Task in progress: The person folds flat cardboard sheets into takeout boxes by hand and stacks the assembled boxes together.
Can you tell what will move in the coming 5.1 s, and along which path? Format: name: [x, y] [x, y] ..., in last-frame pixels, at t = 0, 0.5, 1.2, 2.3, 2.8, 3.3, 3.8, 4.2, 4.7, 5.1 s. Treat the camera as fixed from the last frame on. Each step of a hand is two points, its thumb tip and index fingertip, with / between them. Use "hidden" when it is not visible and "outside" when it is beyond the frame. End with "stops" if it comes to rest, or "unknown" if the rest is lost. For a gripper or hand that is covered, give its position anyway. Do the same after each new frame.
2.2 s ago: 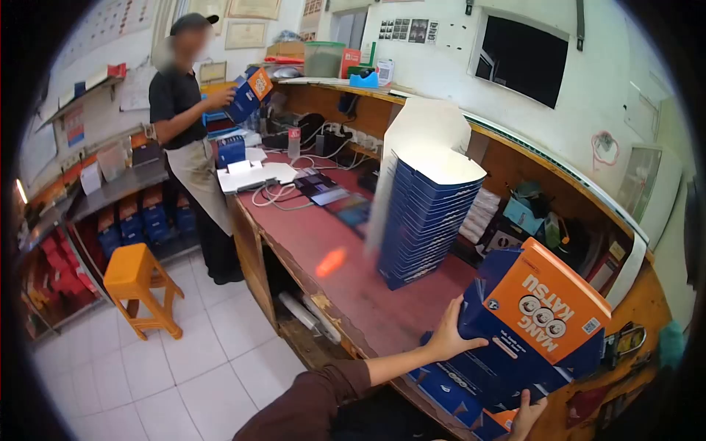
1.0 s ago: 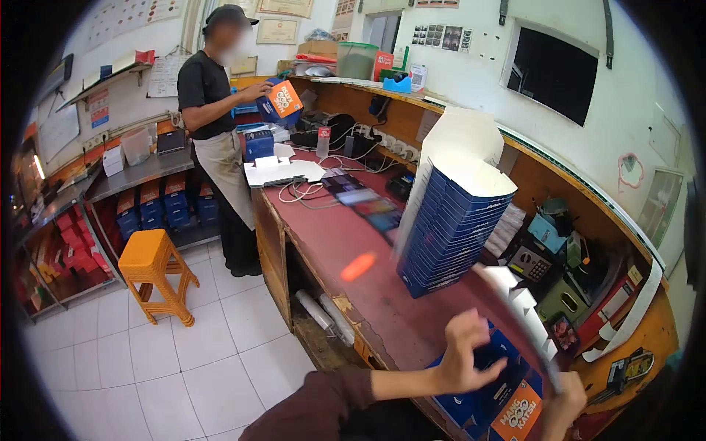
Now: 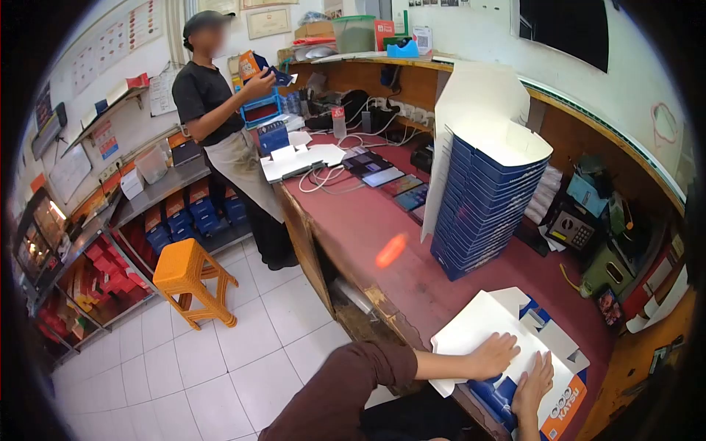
bundle of flat blue and white cardboard sheets: [504, 344] [502, 351] [506, 349] [517, 359] [518, 356] [517, 356] [514, 354] [511, 362] [590, 352] [586, 356]
left hand: [507, 365]/[511, 353] [517, 408]/[517, 380] [518, 400]/[505, 384] [456, 397]/[466, 375] [490, 353]/[486, 334] [493, 353]/[489, 318] [496, 353]/[499, 314] [500, 429]/[524, 404] [574, 371]/[585, 344] [612, 322]/[627, 220]
right hand: [522, 378]/[537, 356] [541, 389]/[560, 374] [552, 390]/[557, 385] [505, 408]/[516, 406] [495, 412]/[506, 410] [514, 386]/[521, 395] [523, 375]/[552, 357] [557, 416]/[574, 402] unknown

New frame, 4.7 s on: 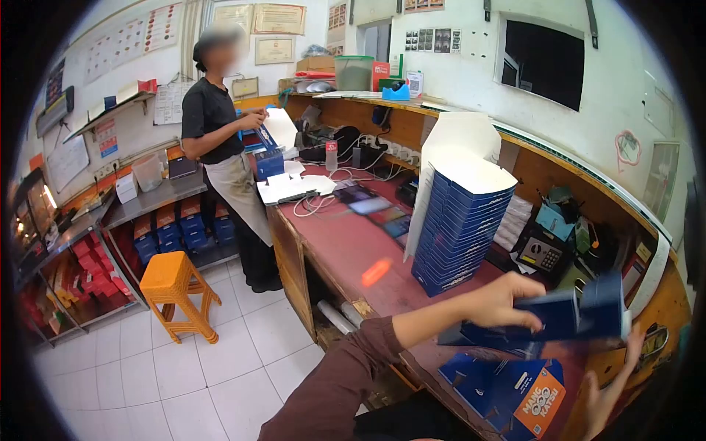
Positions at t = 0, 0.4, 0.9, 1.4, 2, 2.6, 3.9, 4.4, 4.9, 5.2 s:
bundle of flat blue and white cardboard sheets: [546, 320] [548, 332] [542, 342] [509, 359] [504, 349] [504, 345] [528, 363] [521, 362] [515, 361] [501, 370]
left hand: [535, 335]/[541, 316] [553, 285]/[555, 215] [534, 303]/[535, 273] [461, 381]/[459, 371] [471, 389]/[461, 374] [490, 374]/[495, 362] [517, 304]/[506, 331] unknown
right hand: [598, 364]/[631, 334] [597, 348]/[619, 322] [597, 368]/[612, 346] [515, 427]/[520, 414] [485, 392]/[494, 391] [497, 367]/[502, 354] [552, 421]/[556, 413] unknown

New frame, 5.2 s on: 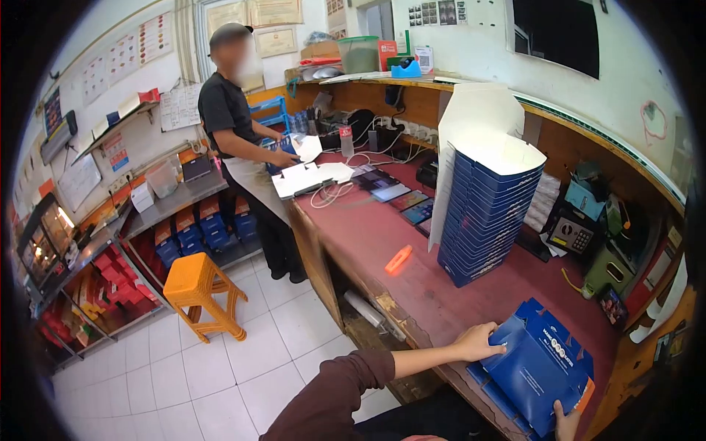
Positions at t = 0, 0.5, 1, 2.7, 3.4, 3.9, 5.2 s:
bundle of flat blue and white cardboard sheets: [532, 369] [533, 370] [555, 373] [573, 356] [553, 362] stops
left hand: [507, 352]/[499, 338] [513, 355]/[492, 331] [533, 334]/[508, 310] [538, 341]/[533, 315] [544, 362]/[563, 327] [557, 372]/[570, 340] [525, 400]/[523, 390]
right hand: [554, 404]/[573, 388] [552, 404]/[560, 398] outside/[573, 408] [552, 422]/[569, 416] [552, 407]/[562, 408] [550, 412]/[574, 409] [589, 388]/[616, 373]

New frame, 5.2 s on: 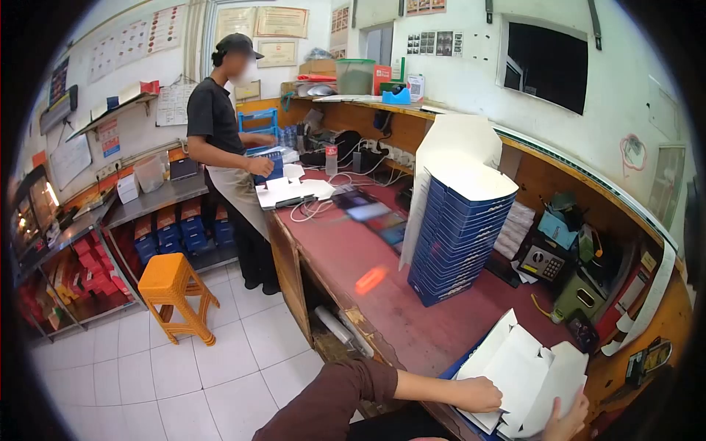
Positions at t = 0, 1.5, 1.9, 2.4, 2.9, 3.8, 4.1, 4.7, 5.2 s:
bundle of flat blue and white cardboard sheets: [521, 377] [554, 402] stops
blue and orange cardboard takeout box: hidden [552, 328] [557, 337] [569, 347] [574, 364] [566, 376] [586, 388] [572, 339] [570, 361]
left hand: [489, 414]/[487, 404] [530, 325]/[526, 321] [525, 354]/[531, 344] [520, 375]/[528, 346] [535, 369]/[546, 340] [495, 357]/[515, 355] [498, 364]/[526, 384] [515, 382]/[520, 370] [520, 357]/[529, 354]
right hand: [555, 402]/[584, 387] [565, 428]/[571, 420] [536, 409]/[530, 398] [578, 419]/[581, 406] [551, 407]/[559, 401] [564, 424]/[562, 410] [552, 413]/[560, 403] [561, 398]/[570, 396] [549, 386]/[565, 379]

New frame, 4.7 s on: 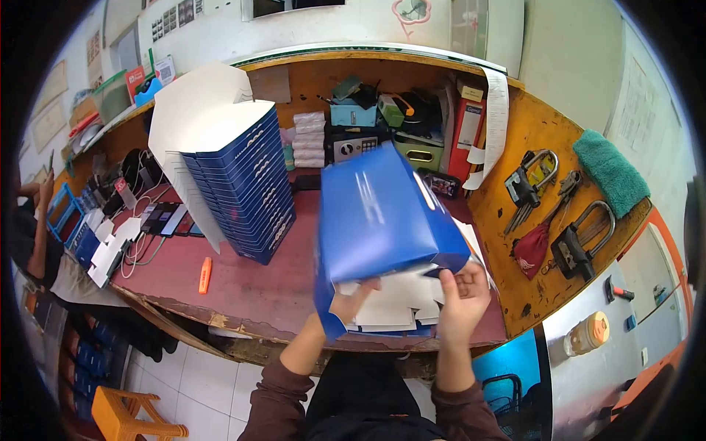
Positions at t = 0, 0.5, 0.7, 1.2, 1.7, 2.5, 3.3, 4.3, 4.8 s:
blue and orange cardboard takeout box: [381, 226] [402, 250] [409, 253] [379, 279] [268, 266] [260, 267] stops
blue and orange cardboard takeout box: hidden hidden hidden hidden hidden [407, 260] [330, 224] [408, 246] [453, 252]
left hand: [380, 286]/[376, 272] [360, 264]/[369, 253] [367, 275]/[372, 273] [317, 294]/[301, 270] [255, 311]/[234, 312] [392, 295]/[391, 289] [320, 254]/[309, 225] [394, 287]/[391, 260] [380, 278]/[389, 250]
right hand: [444, 272]/[453, 263] [418, 270]/[433, 252] [408, 270]/[428, 248] [339, 305]/[338, 277] [464, 293]/[495, 261] [434, 331]/[435, 319] [417, 319]/[428, 308] [455, 292]/[457, 275] [399, 319]/[432, 287]

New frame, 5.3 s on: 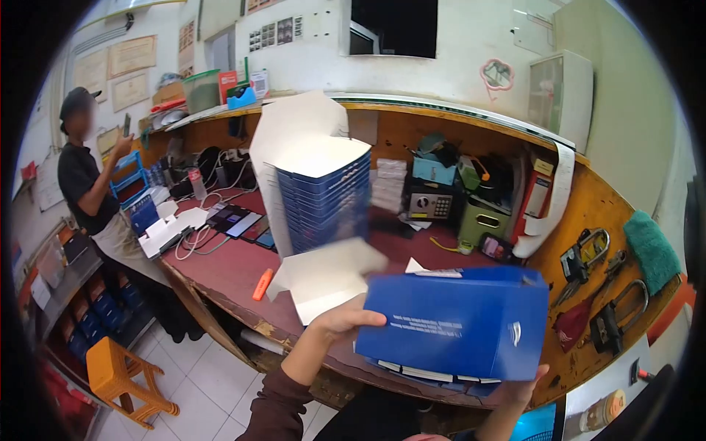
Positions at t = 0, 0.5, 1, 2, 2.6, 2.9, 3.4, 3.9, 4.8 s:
blue and orange cardboard takeout box: [327, 284] [327, 284] [327, 284] [327, 284] [327, 284] [327, 284] [327, 284] [334, 293] [292, 301]
blue and orange cardboard takeout box: [452, 325] [447, 317] [477, 323] [459, 290] [456, 299] [448, 309] [466, 304] [443, 319] [330, 287]
left hand: [385, 312]/[402, 299] [392, 296]/[420, 292] [427, 368]/[454, 337] [448, 336]/[442, 312] [430, 334]/[426, 337] [423, 335]/[414, 347] [374, 359]/[374, 345] [308, 332]/[313, 328] [315, 342]/[320, 337]
right hand: [544, 360]/[522, 336] [517, 356]/[502, 327] unknown

